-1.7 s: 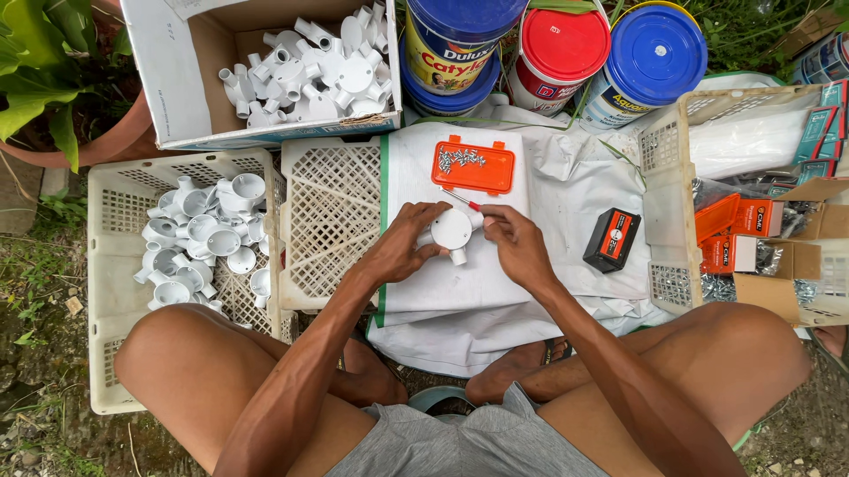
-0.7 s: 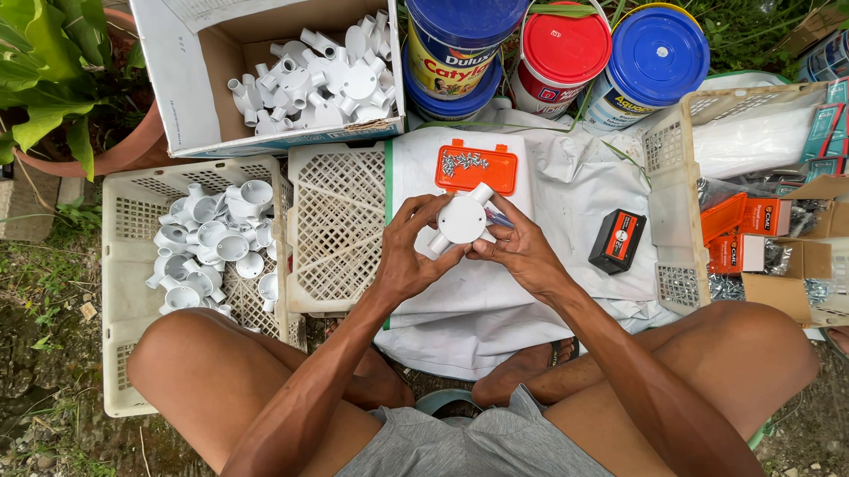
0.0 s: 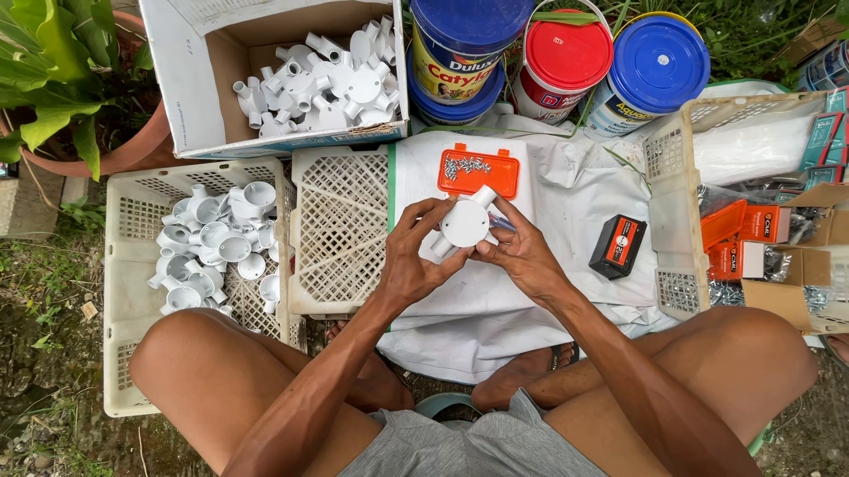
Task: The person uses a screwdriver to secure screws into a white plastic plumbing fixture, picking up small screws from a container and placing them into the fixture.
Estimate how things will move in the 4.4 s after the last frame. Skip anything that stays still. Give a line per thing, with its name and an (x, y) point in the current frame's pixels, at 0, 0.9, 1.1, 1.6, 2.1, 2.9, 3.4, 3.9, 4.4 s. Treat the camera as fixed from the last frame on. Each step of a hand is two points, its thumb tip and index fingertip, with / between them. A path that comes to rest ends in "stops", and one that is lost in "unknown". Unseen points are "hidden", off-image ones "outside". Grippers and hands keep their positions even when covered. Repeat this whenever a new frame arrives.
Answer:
white round plastic pipe fitting: (466, 223) (467, 223) (470, 226) (450, 233) (412, 205) (420, 209) (443, 217) (443, 215) (435, 212)
left hand: (469, 248)/(453, 199) (468, 249)/(453, 199) (472, 253)/(459, 201) (451, 239)/(452, 234) (416, 205)/(410, 204) (426, 212)/(420, 209) (450, 225)/(442, 216) (453, 227)/(444, 217) (442, 220)/(434, 211)
right hand: (475, 243)/(485, 191) (477, 235)/(486, 193) (470, 233)/(468, 221) (450, 239)/(444, 239) (497, 175)/(493, 168) (452, 220)/(451, 213) (463, 227)/(457, 227) (462, 227)/(460, 225) (456, 227)/(451, 219)

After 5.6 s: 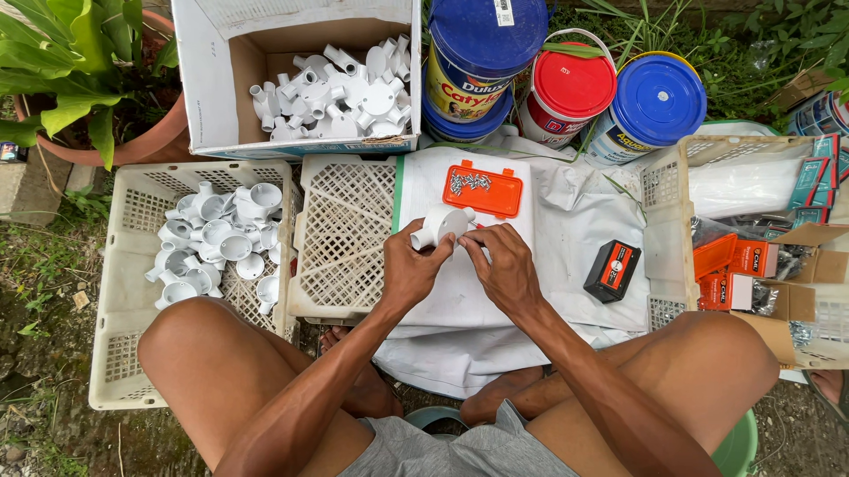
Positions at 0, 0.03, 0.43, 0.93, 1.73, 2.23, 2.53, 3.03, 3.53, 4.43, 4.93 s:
left hand: (454, 236)/(445, 228) (453, 235)/(445, 227) (450, 231)/(444, 224) (453, 233)/(444, 224) (452, 234)/(445, 225) (453, 235)/(445, 225) (453, 236)/(446, 227) (445, 228)/(439, 224) (447, 232)/(440, 229) (462, 242)/(456, 240) (468, 251)/(462, 243)
right hand: (463, 238)/(464, 238) (463, 238)/(464, 237) (462, 238)/(463, 232) (464, 236)/(461, 232) (465, 236)/(461, 232) (464, 236)/(462, 234) (465, 236)/(463, 236) (486, 206)/(491, 202) (489, 185)/(489, 182) (459, 230)/(459, 227) (465, 233)/(462, 229)

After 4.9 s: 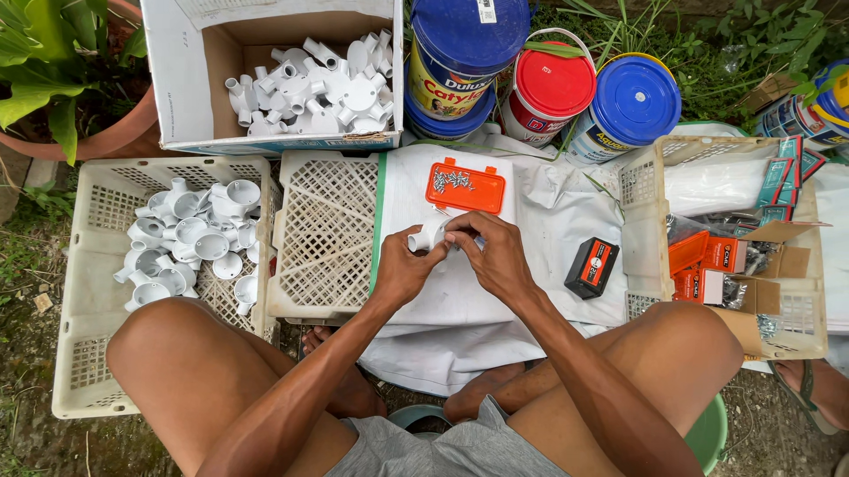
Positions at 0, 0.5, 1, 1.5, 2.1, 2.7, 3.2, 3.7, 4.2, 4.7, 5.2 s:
left hand: (450, 248)/(445, 241) (444, 250)/(435, 235) (443, 247)/(434, 234) (443, 246)/(435, 235) (442, 247)/(433, 235) (441, 243)/(429, 231) (440, 245)/(429, 231) (440, 247)/(430, 234) (440, 248)/(431, 235) (445, 243)/(436, 233) (433, 224)/(424, 215)
right hand: (448, 231)/(445, 227) (444, 236)/(448, 222) (445, 230)/(443, 227) (445, 232)/(441, 228) (443, 231)/(442, 230) (440, 232)/(438, 227) (441, 231)/(440, 227) (441, 230)/(442, 229) (440, 228)/(442, 232) (448, 216)/(455, 218) (488, 247)/(489, 234)

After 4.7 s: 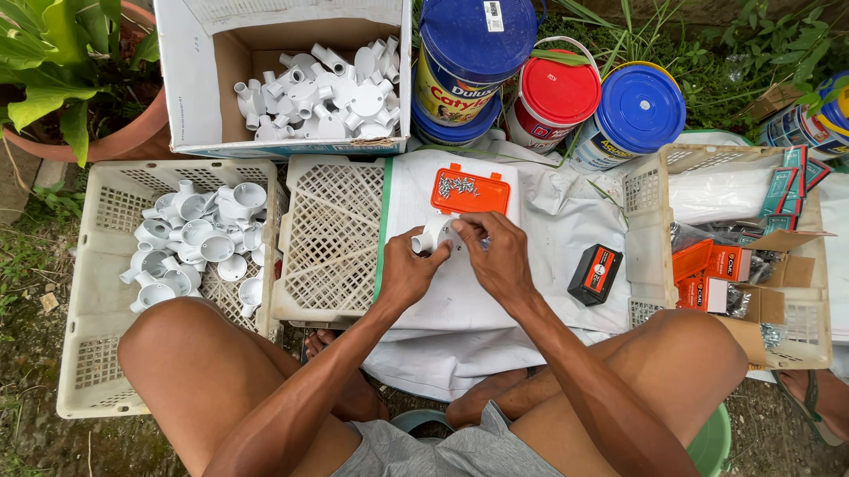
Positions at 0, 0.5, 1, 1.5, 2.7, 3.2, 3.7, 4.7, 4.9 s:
white round plastic pipe fitting: (438, 236) (432, 224) (416, 217) (417, 219) (416, 221) (422, 224) (419, 218) stops
screwdriver with red and blue handle: hidden (475, 237) (478, 247) (478, 251) (473, 244) (474, 256) stops
left hand: (451, 248)/(442, 238) (439, 229)/(430, 220) (424, 222)/(416, 214) (428, 228)/(419, 219) (424, 231)/(417, 220) (432, 238)/(424, 222) (427, 233)/(416, 213) stops
right hand: (455, 222)/(461, 223) (492, 253)/(493, 240) (493, 261)/(491, 248) (490, 263)/(489, 247) (499, 251)/(480, 235) (487, 261)/(479, 273) (478, 262)/(477, 249) (475, 258)/(465, 254) (468, 271)/(474, 239)

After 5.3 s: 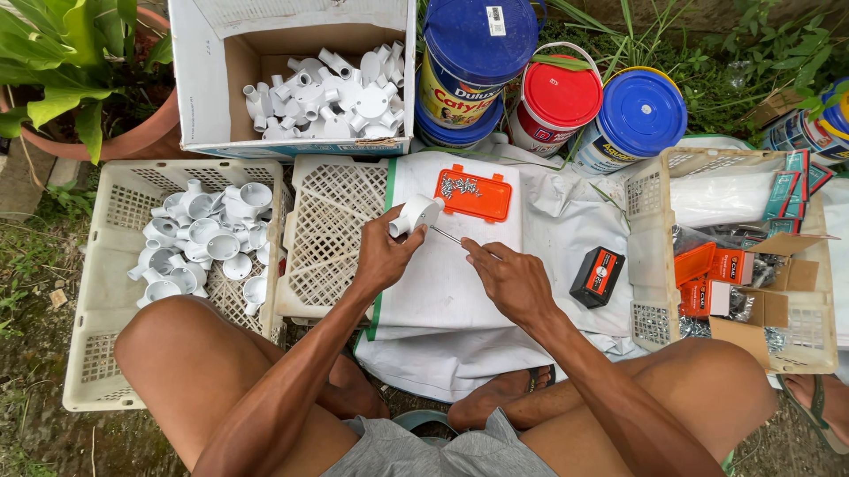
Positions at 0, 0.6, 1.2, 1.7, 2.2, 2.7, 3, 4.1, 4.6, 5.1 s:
left hand: (426, 230)/(417, 209) (431, 235)/(421, 212) (428, 235)/(416, 211) (430, 229)/(420, 205) (427, 227)/(415, 205) (427, 228)/(416, 205) (431, 227)/(420, 204) (425, 223)/(414, 199) (428, 226)/(414, 200) (425, 223)/(415, 185)

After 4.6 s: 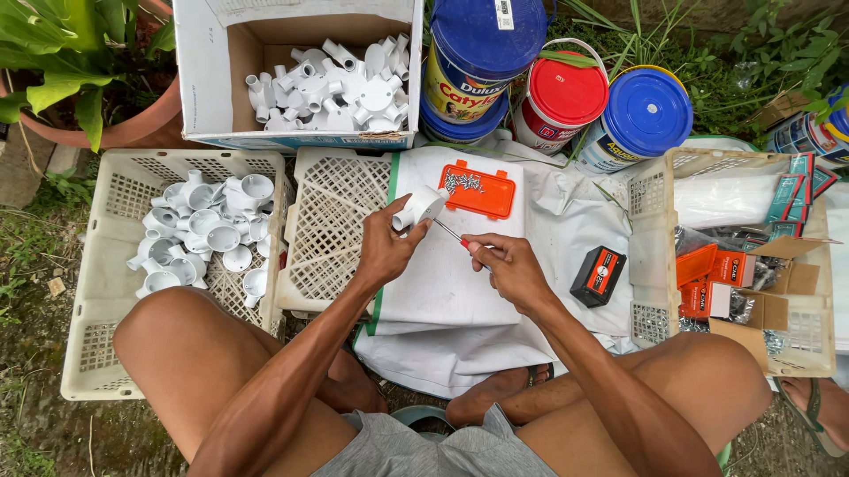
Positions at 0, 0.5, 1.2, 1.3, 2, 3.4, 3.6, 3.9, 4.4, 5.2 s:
right hand: (474, 244)/(464, 239) (480, 245)/(470, 245) (478, 246)/(475, 235) (478, 245)/(473, 235) (478, 245)/(470, 252) (476, 247)/(471, 254) (476, 245)/(471, 261) (475, 249)/(470, 234) (468, 251)/(464, 245) (470, 254)/(465, 244)

